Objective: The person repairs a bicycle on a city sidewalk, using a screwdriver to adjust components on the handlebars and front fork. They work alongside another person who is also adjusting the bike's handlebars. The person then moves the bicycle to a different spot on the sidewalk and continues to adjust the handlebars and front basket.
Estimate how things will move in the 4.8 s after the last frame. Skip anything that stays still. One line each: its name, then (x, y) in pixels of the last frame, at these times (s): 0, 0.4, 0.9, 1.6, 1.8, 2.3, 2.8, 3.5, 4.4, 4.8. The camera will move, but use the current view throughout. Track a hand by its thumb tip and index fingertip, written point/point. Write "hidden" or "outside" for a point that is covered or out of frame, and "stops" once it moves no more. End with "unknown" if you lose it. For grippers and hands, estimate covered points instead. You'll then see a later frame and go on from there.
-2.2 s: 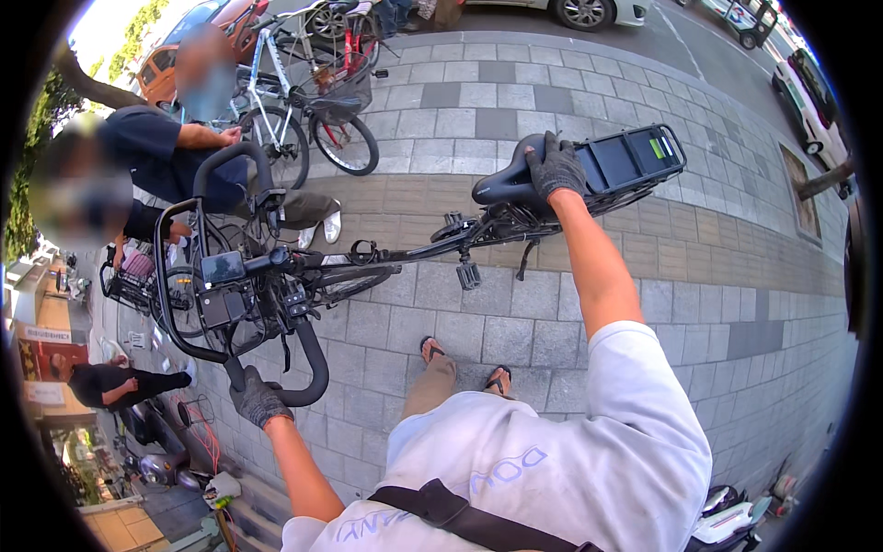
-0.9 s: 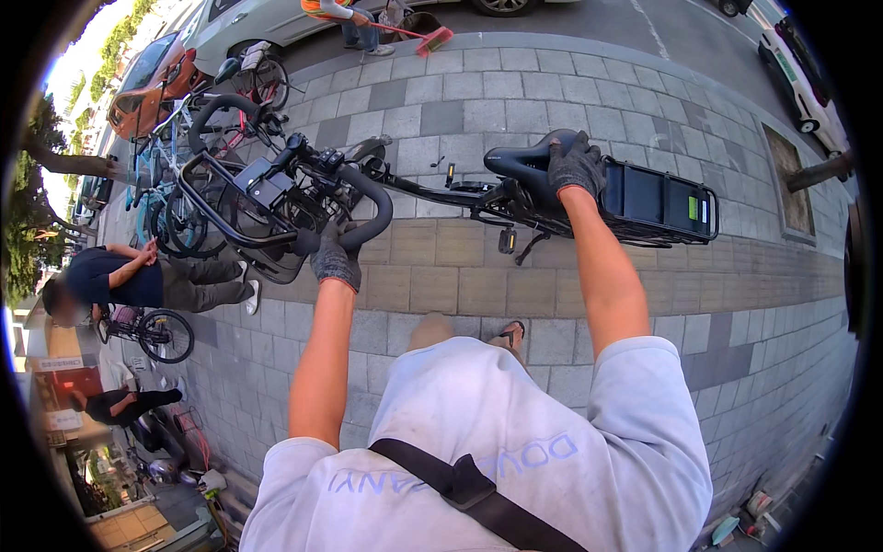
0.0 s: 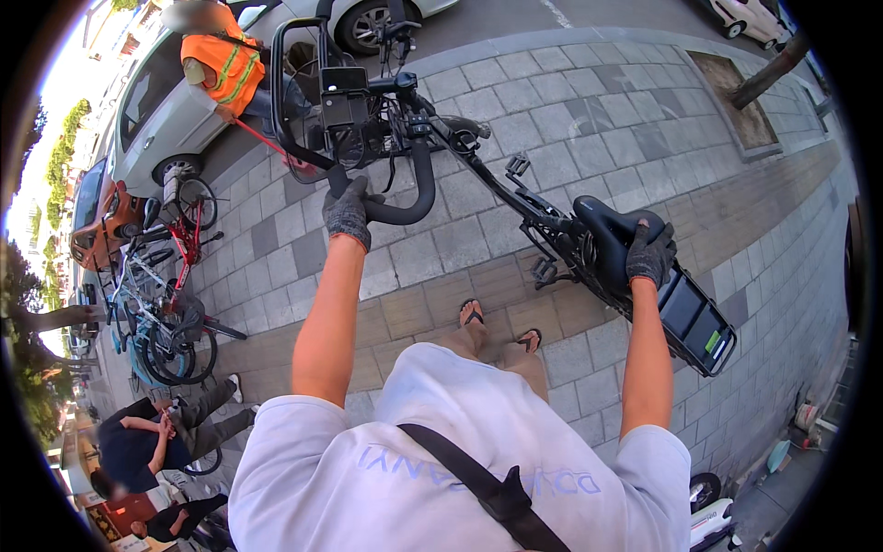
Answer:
black bicycle with front basket and rear rack: (499, 189) (577, 207) (602, 219) (526, 70) (517, 48) (507, 19) (488, 28) (512, 79) (493, 83) (455, 49)
left hand: (361, 177)/(351, 180) (369, 120)/(352, 110) (394, 42)/(379, 30) outside outside outside outside outside outside outside
right hand: (643, 220)/(672, 224) (694, 277)/(714, 281) (711, 275)/(730, 283) (683, 194)/(704, 210) (670, 168)/(693, 188) (637, 131)/(664, 154) (619, 144)/(650, 165) (586, 158)/(616, 165) (402, 229)/(394, 244) (364, 228)/(362, 239)

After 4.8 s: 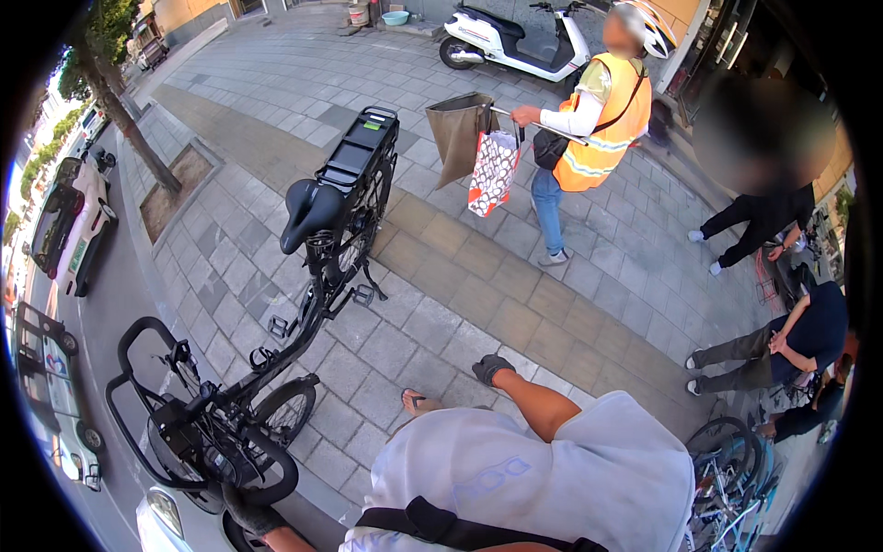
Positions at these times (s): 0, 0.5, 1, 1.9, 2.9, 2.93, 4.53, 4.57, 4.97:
black bicycle with front basket and rear rack: (297, 348) (308, 381) (299, 389) (317, 432) (377, 433) (378, 431) (273, 424) (267, 426) (236, 427)
left hand: (224, 478)/(227, 468) (235, 456)/(235, 452) (238, 446)/(246, 434) (280, 441)/(295, 430) (352, 440)/(357, 428) (350, 438)/(356, 425) (201, 431)/(206, 433) (202, 432)/(206, 433) (211, 432)/(215, 424)
right hand: (478, 368)/(487, 370) (513, 438)/(515, 446) (505, 430)/(507, 436) unknown

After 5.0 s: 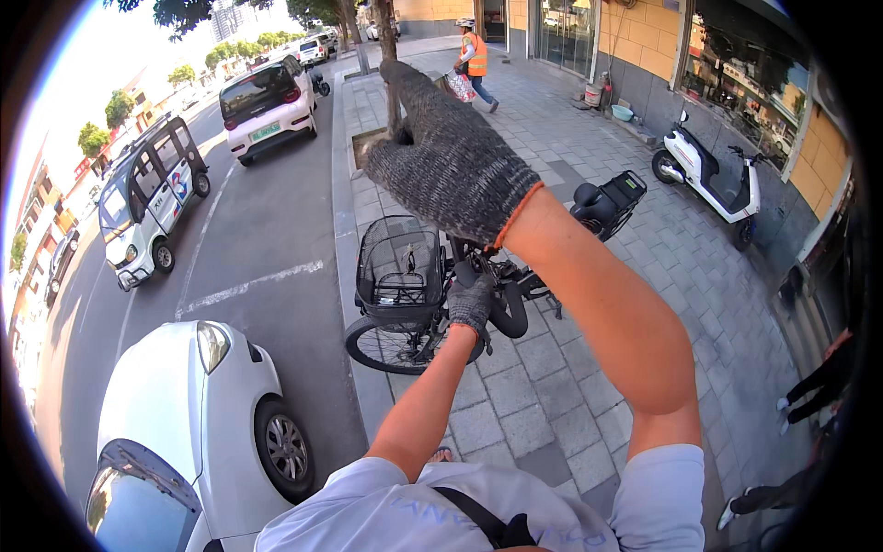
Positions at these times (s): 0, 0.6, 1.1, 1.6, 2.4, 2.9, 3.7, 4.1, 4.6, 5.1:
black bicycle with front basket and rear rack: (517, 280) (516, 276) (497, 277) (487, 279) (529, 270) (514, 266) (518, 279) (520, 280) (517, 278) (526, 278)
left hand: (491, 273)/(487, 275) (492, 270)/(490, 269) (478, 270)/(475, 271) (489, 272)/(486, 266) (447, 268)/(459, 268) (502, 284)/(501, 274) (383, 286)/(363, 267) (371, 291)/(364, 269) (372, 297)/(363, 272) (377, 312)/(371, 289)
right hand: (379, 151)/(397, 79) (309, 130)/(343, 77) (315, 131)/(347, 61) (319, 137)/(362, 71) (342, 231)/(329, 176) (480, 273)/(493, 268) (561, 258)/(584, 240) (685, 229)/(709, 216) (686, 221)/(705, 210) (707, 231)/(724, 214)

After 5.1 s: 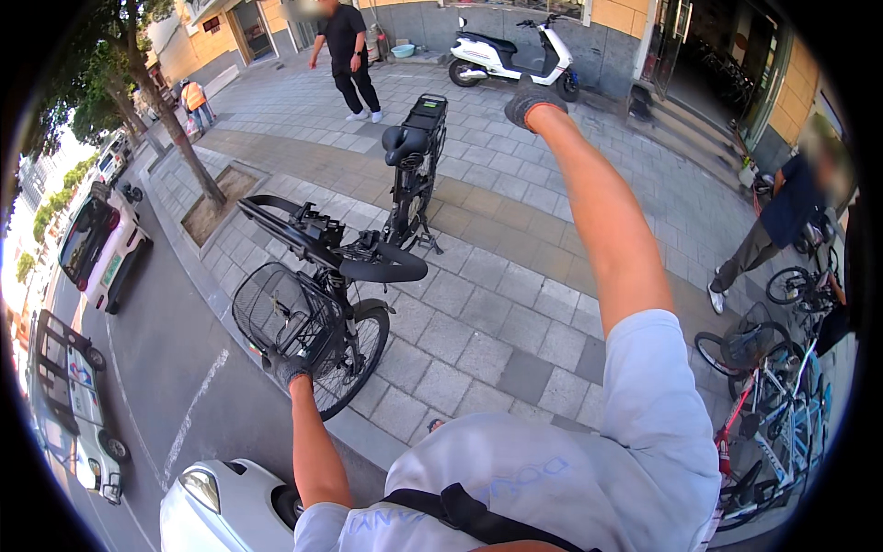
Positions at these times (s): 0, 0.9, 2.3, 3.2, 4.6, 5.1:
black bicycle with front basket and rear rack: (390, 241) (375, 263) (371, 243) (348, 261) (346, 264) (354, 267)
left hand: (288, 362)/(271, 347) (348, 366)/(329, 359) (290, 400)/(293, 401) (253, 329)/(262, 334) (326, 286)/(334, 289) (327, 280)/(336, 285)
right hand: (515, 105)/(527, 81) (403, 256)/(399, 230) (433, 239)/(434, 217) (443, 288)/(466, 279) (368, 338)/(381, 336) (356, 316)/(374, 325)

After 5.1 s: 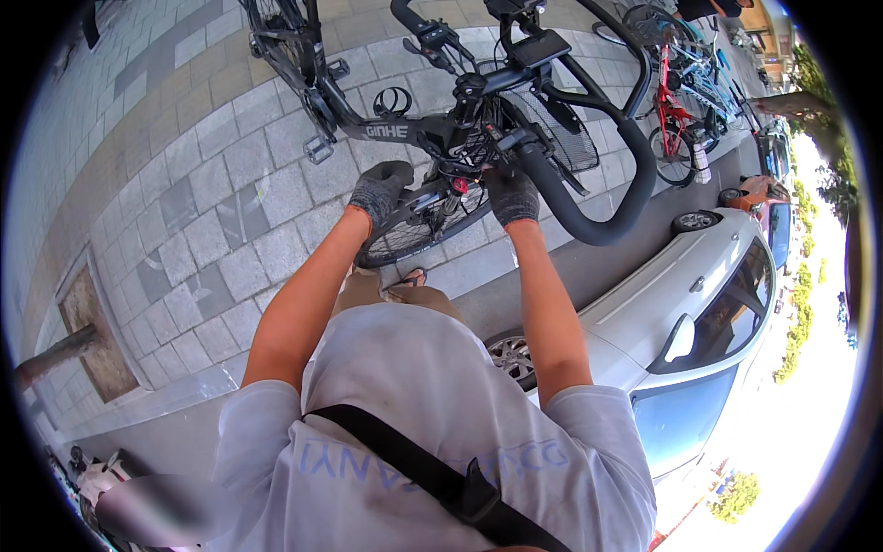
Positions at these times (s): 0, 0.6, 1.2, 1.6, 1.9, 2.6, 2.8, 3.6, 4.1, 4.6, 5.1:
black bicycle with front basket and rear rack: (400, 132) (386, 129) (364, 116) (358, 110) (359, 94) (396, 76) (401, 81) (404, 72) (406, 72) (407, 70) (388, 79)
left hand: (408, 172)/(407, 169) (363, 200)/(359, 200) (414, 128)/(416, 124) (434, 104)/(435, 107) (442, 100)/(447, 97) unknown
right hand: (489, 168)/(502, 160) (480, 144)/(481, 140) (518, 164)/(515, 155) (485, 156)/(489, 151) (511, 167)/(507, 158) (492, 176)/(501, 169) (486, 173)/(497, 169) (478, 161)/(485, 156) (492, 180)/(497, 178) (485, 140)/(489, 140) (483, 145)/(489, 144)

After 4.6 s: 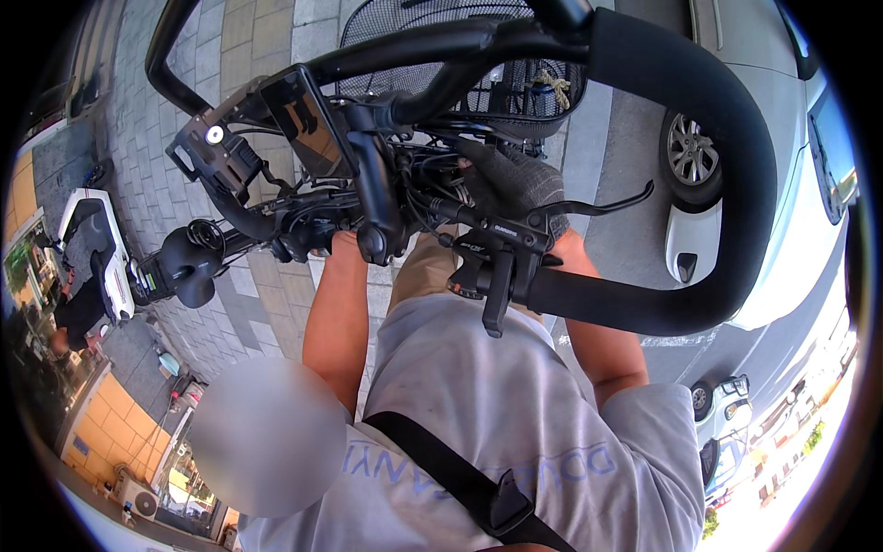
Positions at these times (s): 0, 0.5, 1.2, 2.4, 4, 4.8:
black bicycle with front basket and rear rack: (338, 210) (339, 212) (403, 200) (356, 243) (333, 207) (331, 204)
right hand: (471, 172)/(471, 154) (475, 169)/(476, 148) (530, 146)/(522, 121) (489, 144)/(482, 128) (511, 144)/(506, 125) (501, 197)/(493, 182)

